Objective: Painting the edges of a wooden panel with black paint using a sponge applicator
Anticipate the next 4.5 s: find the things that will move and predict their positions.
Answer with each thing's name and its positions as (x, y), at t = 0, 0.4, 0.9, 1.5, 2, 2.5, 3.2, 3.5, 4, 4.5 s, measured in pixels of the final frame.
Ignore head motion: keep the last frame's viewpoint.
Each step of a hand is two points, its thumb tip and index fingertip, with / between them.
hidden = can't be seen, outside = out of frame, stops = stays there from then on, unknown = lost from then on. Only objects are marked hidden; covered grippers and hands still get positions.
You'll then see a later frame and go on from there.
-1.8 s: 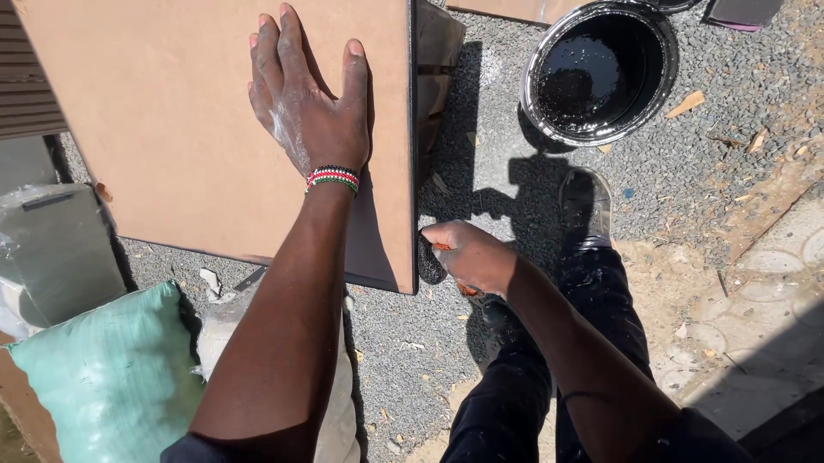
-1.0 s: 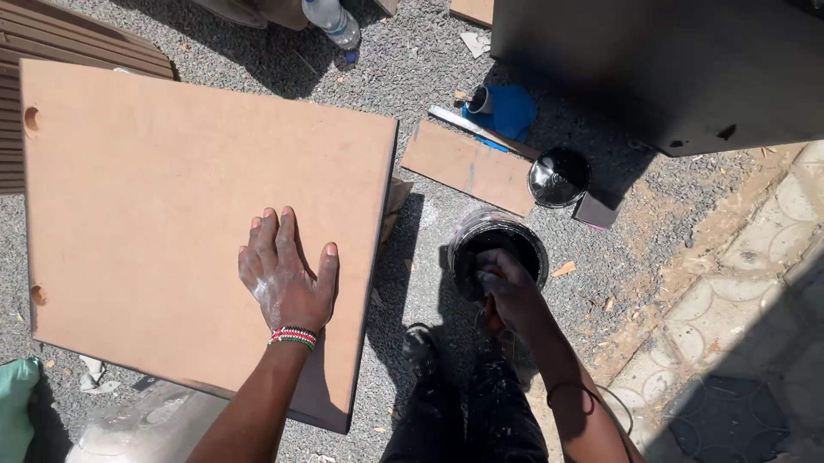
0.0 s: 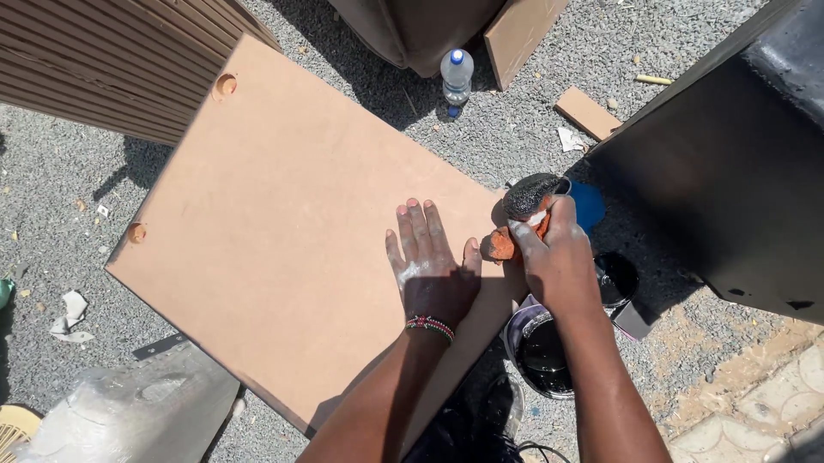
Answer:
tan wooden panel with two hinge holes: (309, 251) (334, 232) (344, 237) (413, 299) (413, 299) (413, 299) (413, 299) (413, 299) (381, 256) (381, 246)
orange sponge applicator with black tip: (528, 212) (548, 344) (558, 388) (548, 335) (547, 358) (547, 369) (547, 387) (569, 397) (495, 402) (464, 362)
left hand: (473, 242)/(429, 205) (500, 276)/(459, 253) (473, 347)/(473, 354) (521, 381)/(507, 357) (501, 370)/(506, 362) (498, 366)/(505, 361) (504, 375)/(507, 367) (525, 417)/(530, 398) (433, 268)/(390, 234) (423, 255)/(381, 220)
right hand: (519, 224)/(542, 217) (535, 348)/(545, 352) (548, 408)/(546, 370) (553, 347)/(558, 334) (547, 345)/(554, 345) (540, 363)/(550, 368) (551, 391)/(549, 379) (573, 394)/(563, 365) (490, 395)/(482, 374) (461, 336)/(462, 335)

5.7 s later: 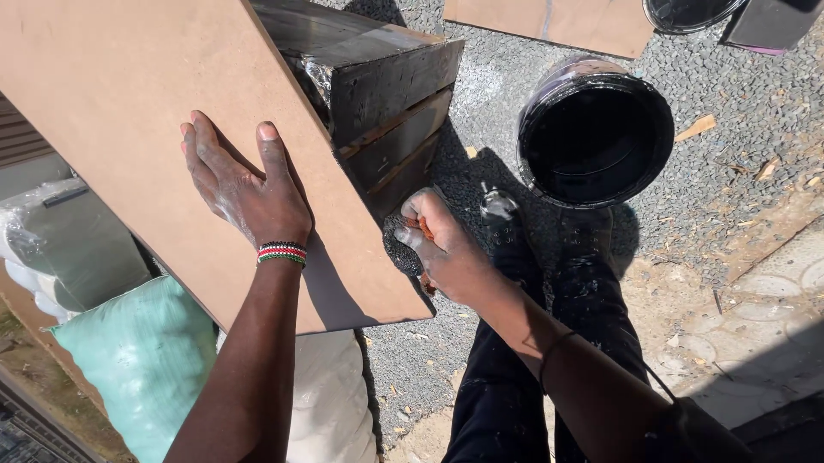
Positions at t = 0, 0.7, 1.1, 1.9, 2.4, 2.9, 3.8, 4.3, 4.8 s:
tan wooden panel with two hinge holes: (187, 135) (182, 140) (182, 143) (202, 148) (183, 132) (198, 138) (194, 166) (203, 178) (190, 162)
orange sponge applicator with black tip: (408, 246) (385, 205) (459, 256) (398, 185) (424, 203) (479, 260) (360, 136) (443, 205) (471, 247)
left hand: (261, 128)/(197, 113) (259, 131)/(193, 116) (269, 130)/(199, 114) (273, 128)/(205, 112) (268, 124)/(200, 109) (273, 125)/(203, 109) stops
right hand: (405, 233)/(408, 230) (407, 208)/(380, 194) (451, 254)/(446, 236) (391, 174)/(376, 168) (425, 196)/(425, 184) (466, 257)/(466, 247) (387, 149)/(365, 136) (445, 212)/(431, 191) (464, 253)/(460, 258)

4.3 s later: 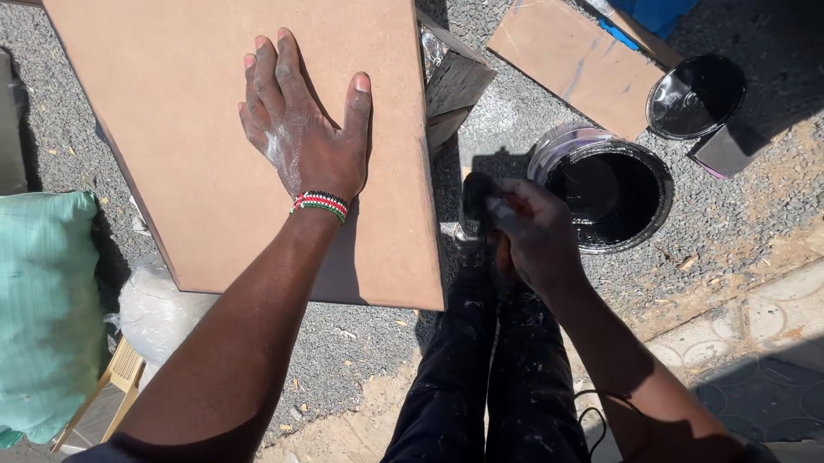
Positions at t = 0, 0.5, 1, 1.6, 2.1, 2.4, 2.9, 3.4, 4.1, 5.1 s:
tan wooden panel with two hinge holes: (257, 103) (252, 81) (223, 79) (243, 143) (313, 174) (313, 174) (313, 174) (313, 174) (313, 174) (306, 17)
orange sponge applicator with black tip: (482, 212) (479, 259) (449, 134) (506, 269) (597, 182) (599, 183) (591, 215) (572, 216) (487, 217) (476, 102)
left hand: (361, 79)/(282, 36) (363, 77)/(285, 33) (383, 117)/(302, 58) (392, 187)/(346, 129) (532, 265)/(531, 241) (527, 254)/(526, 235) (532, 246)/(526, 224) (538, 249)/(529, 222) (410, 89)/(405, 49) outside
right hand: (484, 219)/(471, 197) (472, 263)/(464, 266) (435, 112)/(434, 109) (506, 251)/(504, 252) (604, 194)/(611, 178) (600, 188)/(608, 180) (574, 215)/(587, 214) (571, 210)/(573, 214) (499, 211)/(493, 181) (488, 92)/(486, 73)

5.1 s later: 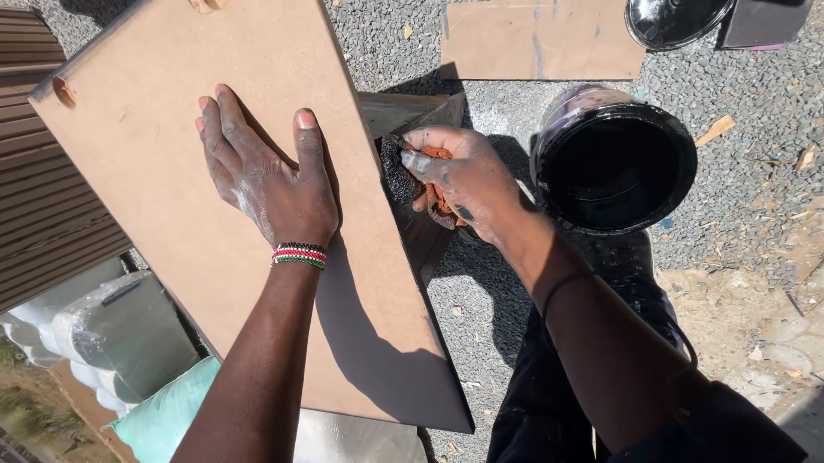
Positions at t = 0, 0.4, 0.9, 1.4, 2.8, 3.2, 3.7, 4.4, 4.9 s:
tan wooden panel with two hinge holes: (245, 199) (251, 192) (254, 196) (250, 200) (238, 206) (234, 210) (241, 206) (241, 216) (244, 198)
orange sponge applicator with black tip: (412, 174) (460, 331) (467, 349) (385, 114) (446, 270) outside (385, 112) (424, 182) (391, 82)
left hand: (303, 118)/(223, 93) (303, 119)/(226, 90) (307, 123)/(228, 97) (311, 132)/(227, 106) (342, 149)/(244, 105) (348, 152)/(250, 108) (344, 155)/(247, 111) (338, 151)/(246, 109) (337, 146)/(245, 108)
right hand: (414, 162)/(409, 143) (456, 310)/(441, 293) (459, 325)/(459, 326) (387, 99)/(383, 92) (458, 251)/(447, 247) outside (382, 82)/(386, 84) (421, 160)/(414, 150) (387, 64)/(370, 60)

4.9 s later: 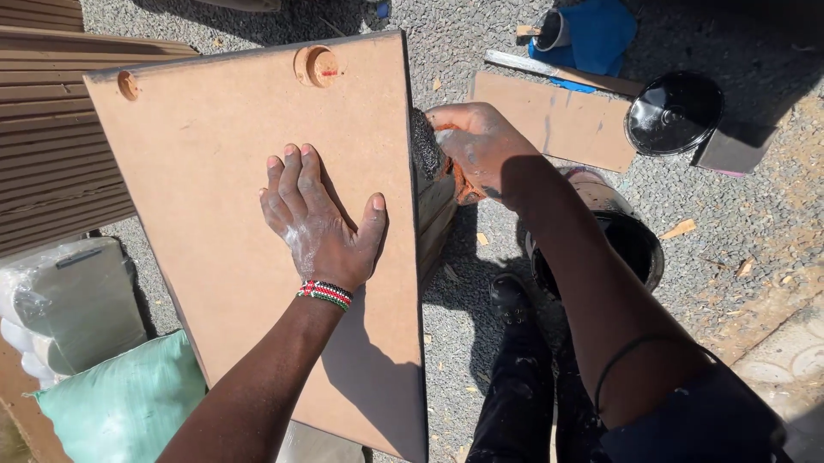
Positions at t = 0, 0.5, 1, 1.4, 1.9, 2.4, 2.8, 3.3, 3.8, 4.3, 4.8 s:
tan wooden panel with two hinge holes: (277, 219) (266, 232) (252, 237) (260, 245) (264, 247) (273, 259) (312, 249) (278, 269) (251, 327) (251, 311) (274, 295)
orange sponge applicator with black tip: (435, 152) (454, 319) (420, 305) (427, 109) (441, 70) (463, 342) (468, 314) (318, 397) (311, 410) (324, 388) (337, 344)
left hand: (380, 199)/(307, 151) (375, 195)/(307, 151) (376, 199)/(310, 151) (388, 196)/(313, 150) (393, 195)/(312, 151) (392, 193)/(312, 154) (388, 184)/(320, 156) (255, 311)/(213, 307) (260, 355)/(235, 364) (336, 391)/(345, 399) (380, 364)/(408, 365)
right hand: (438, 140)/(419, 126) (453, 306)/(442, 297) (433, 285)/(434, 283) (432, 99)/(437, 93) (451, 89)/(415, 59) (453, 321)/(449, 334) (463, 306)/(460, 296) (315, 388)/(315, 392) (288, 398)/(305, 394) (300, 381)/(316, 372) (324, 333)/(336, 341)

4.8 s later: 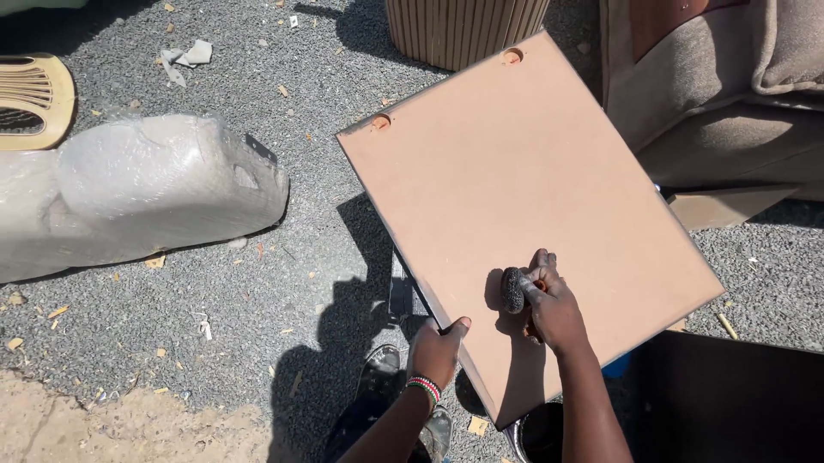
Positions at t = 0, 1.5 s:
tan wooden panel with two hinge holes: (521, 225) (498, 228)
orange sponge applicator with black tip: (518, 296) (585, 370)
left hand: (467, 322)/(444, 338) (504, 358)/(517, 357)
right hand: (523, 283)/(526, 296) (592, 366)/(598, 370)

